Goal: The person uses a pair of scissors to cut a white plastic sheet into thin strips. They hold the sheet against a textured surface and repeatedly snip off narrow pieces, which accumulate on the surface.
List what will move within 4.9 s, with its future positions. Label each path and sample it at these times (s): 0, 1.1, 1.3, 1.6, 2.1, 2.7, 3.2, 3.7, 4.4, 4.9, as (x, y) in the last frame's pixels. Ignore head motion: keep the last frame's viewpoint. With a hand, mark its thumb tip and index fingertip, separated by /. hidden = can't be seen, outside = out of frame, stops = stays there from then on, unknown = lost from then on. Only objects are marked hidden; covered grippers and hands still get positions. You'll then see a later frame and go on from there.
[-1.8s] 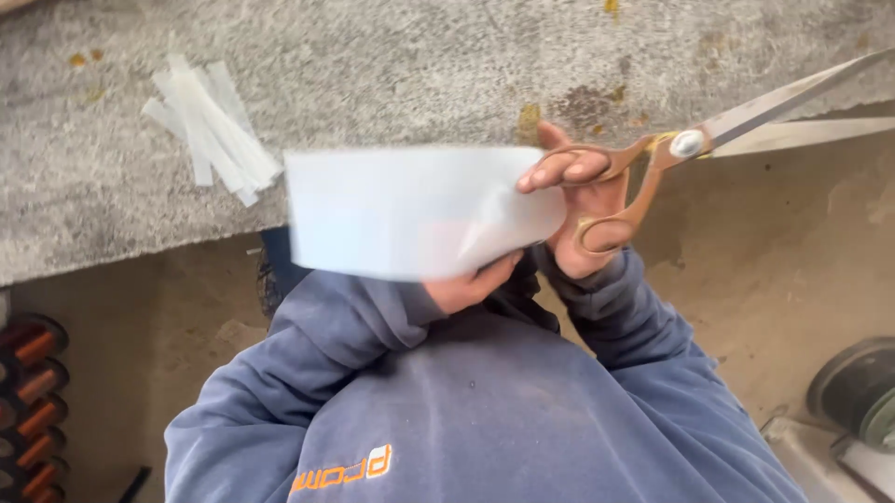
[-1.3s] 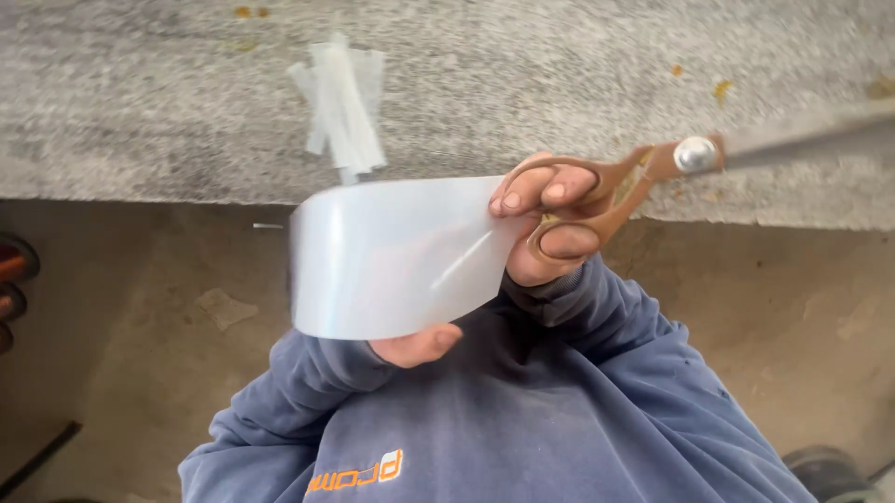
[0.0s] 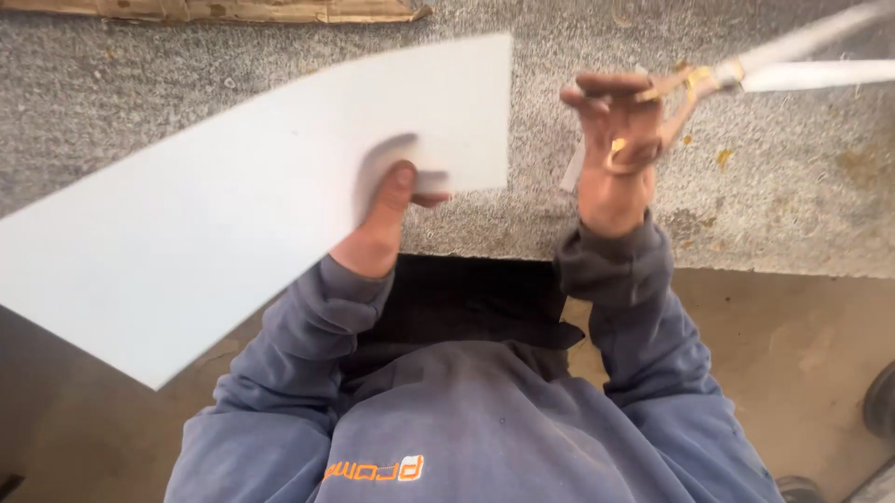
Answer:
scissors with bronze handles: (724, 75) (491, 235) (493, 241) (493, 241) (494, 245) (499, 253) (512, 264) (484, 261) (484, 247) (493, 255)
white plastic sheet: (245, 210) (270, 266) (273, 249) (288, 256) (294, 275) (301, 281) (324, 297) (279, 249) (291, 268) (299, 270)
pile of white plastic strips: (575, 165) (603, 125) stops
left hand: (396, 166)/(407, 136) (448, 194)/(463, 184) (451, 197)/(468, 187) (454, 202)/(471, 195) (459, 211)/(477, 207) (465, 231)/(482, 229) (477, 252)/(492, 257) (449, 196)/(460, 197) (459, 217)/(477, 207) (468, 230)/(483, 227)
right hand: (644, 135)/(617, 83) (470, 314)/(473, 276) (474, 314)/(476, 276) (475, 315)/(477, 279) (475, 309)/(478, 293) (482, 305)/(483, 293) (493, 297)/(479, 267) (479, 323)/(474, 298) (470, 318)/(474, 298) (477, 316)/(479, 298)

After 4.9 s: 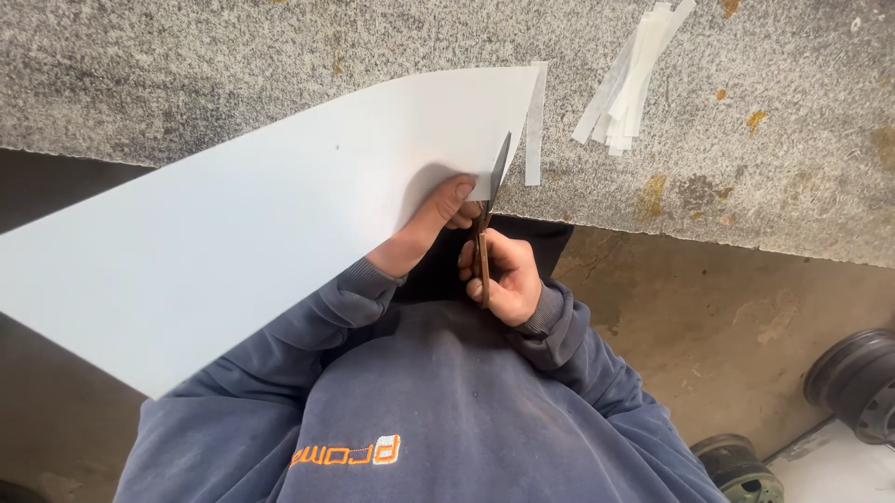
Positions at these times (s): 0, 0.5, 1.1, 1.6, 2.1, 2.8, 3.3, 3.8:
scissors with bronze handles: (485, 217) (493, 219) (491, 241) (630, 176) (699, 57) (599, 96) (488, 233) (485, 209)
white plastic sheet: (266, 224) (273, 218) (271, 223) (186, 181) (204, 186) (283, 195) (237, 172) (267, 188)
left hand: (460, 188)/(475, 184) (470, 209)/(477, 214) (469, 224)/(477, 229) (385, 182)/(395, 189) (412, 195)/(413, 194) (466, 208)/(477, 188) (443, 168)/(454, 166) (473, 169)/(483, 177)
right hand: (465, 283)/(467, 262) (471, 276)/(473, 260) (474, 268)/(460, 236) (580, 271)/(538, 212) (606, 144)/(598, 47) (519, 181)/(528, 149) (476, 300)/(473, 255) (462, 289)/(465, 246)

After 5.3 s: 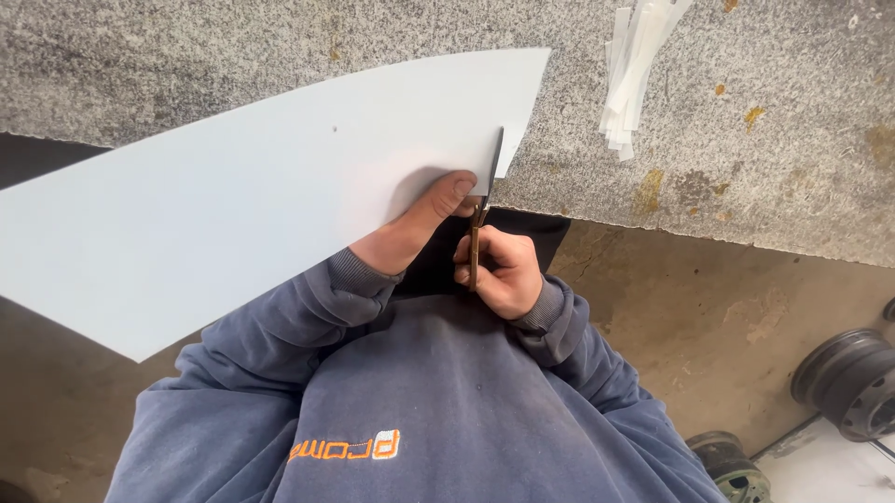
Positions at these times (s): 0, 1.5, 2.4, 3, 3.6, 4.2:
scissors with bronze handles: (482, 207) (595, 170) (478, 214) (473, 202) stops
white plastic sheet: (266, 196) (206, 148) (237, 156) (262, 187) (266, 181) (275, 193)
left hand: (462, 186)/(471, 187) (394, 162)/(408, 161) (444, 158)/(458, 146) (452, 161)/(465, 151) (450, 168)/(461, 166) (454, 189)/(458, 189)
right hand: (457, 267)/(464, 258) (521, 253)/(488, 188) (454, 295)/(455, 240) (459, 287)/(454, 244) (451, 269)/(456, 255) (456, 264)/(460, 255)

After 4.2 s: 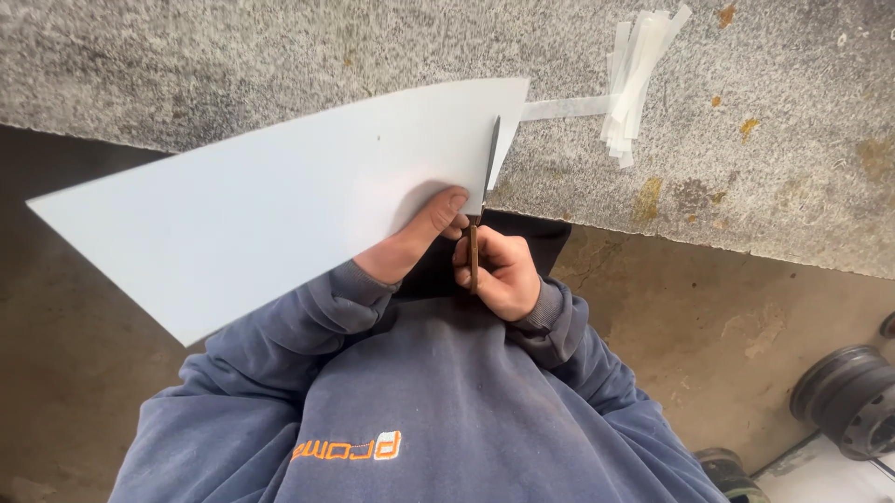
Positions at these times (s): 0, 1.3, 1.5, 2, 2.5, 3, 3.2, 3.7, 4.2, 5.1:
scissors with bronze handles: (477, 212) (563, 116) (624, 56) (465, 232) (466, 211) (466, 209) (465, 209) (468, 207) (470, 205) (476, 199)
white plastic sheet: (287, 198) (184, 184) (199, 184) (246, 147) (256, 159) (262, 166) (264, 169) (265, 177) (276, 166) (301, 181)
thin white plastic strip: hidden (523, 109) (504, 146) (578, 112) stops
left hand: (458, 199)/(462, 199) (362, 169)/(371, 159) (370, 169)/(374, 152) (443, 167)/(452, 171) (449, 170)/(460, 179) (450, 170)/(464, 192) (452, 171)/(462, 196) (452, 176)/(461, 191) (453, 180)/(460, 189) (466, 201)/(470, 206)
right hand: (458, 271)/(462, 263) (494, 212)/(466, 153) (563, 139)/(516, 93) (450, 311)/(449, 261) (453, 293)/(450, 253) (452, 292)/(450, 252) (454, 293)/(449, 252) (447, 276)/(454, 259) (450, 270)/(454, 261) (458, 256)/(459, 246)

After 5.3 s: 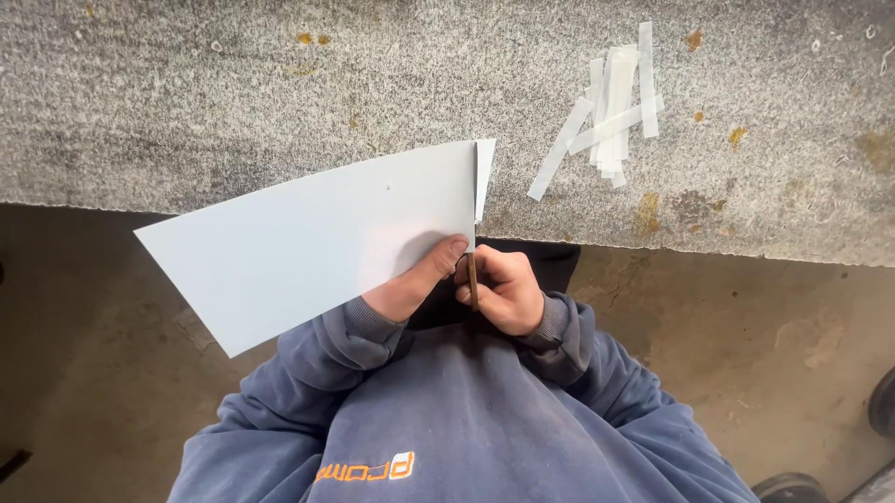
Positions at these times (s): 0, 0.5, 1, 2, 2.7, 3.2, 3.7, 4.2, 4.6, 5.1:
scissors with bronze handles: (474, 235) (474, 222) (614, 113) (463, 261) (466, 242) (467, 237) stops
white plastic sheet: (319, 238) (287, 237) (227, 234) (266, 199) (291, 195) (301, 205) (312, 212) (324, 218) (322, 220) (318, 227)
thin white plastic strip: (561, 148) (561, 148) (595, 76) (539, 130) stops
thin white plastic strip: hidden (475, 152) (507, 120) (508, 109) stops
left hand: (459, 244)/(463, 247) (439, 237)/(446, 239) (397, 227)/(393, 214) (411, 205)/(418, 184) (427, 208)/(440, 198) (427, 208)/(442, 204) (426, 207)/(441, 195) (428, 209)/(442, 196) (431, 211)/(444, 200) (431, 216)/(447, 205)
right hand: (459, 288)/(463, 281) (456, 283)/(457, 277) (561, 206)/(521, 130) (455, 330)/(454, 292) (456, 314)/(453, 277) (460, 312)/(455, 278) (456, 307)/(457, 282) (464, 312)/(459, 284) (457, 305)/(461, 287) (457, 298)/(461, 288)

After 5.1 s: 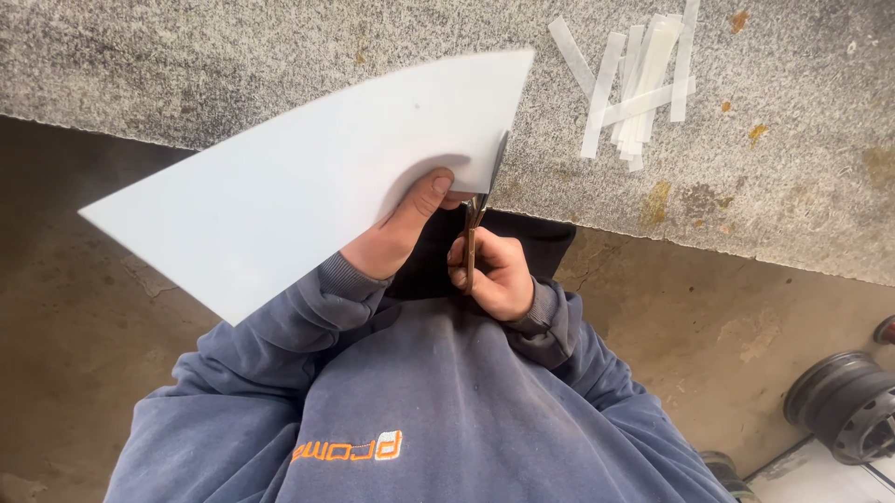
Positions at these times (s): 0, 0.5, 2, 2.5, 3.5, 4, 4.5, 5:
scissors with bronze handles: (477, 208) (483, 212) (379, 177) (443, 205) (454, 190) (455, 197) (457, 193) (464, 194)
white plastic sheet: (315, 177) (337, 189) (182, 236) (237, 124) (287, 139) (294, 143) (294, 137) (312, 143)
left hand: (445, 180)/(460, 169) (449, 189)/(465, 179) (280, 212)/(305, 197) (386, 154)/(400, 134) (423, 160)/(438, 149) (431, 163)/(445, 162) (431, 162)/(443, 156) (437, 176)/(447, 167)
right hand: (453, 270)/(458, 260) (457, 264)/(462, 255) (395, 244)/(395, 242) (432, 280)/(432, 251) (434, 273)/(439, 244) (442, 276)/(441, 247) (436, 260)/(441, 250) (442, 258)/(446, 248)

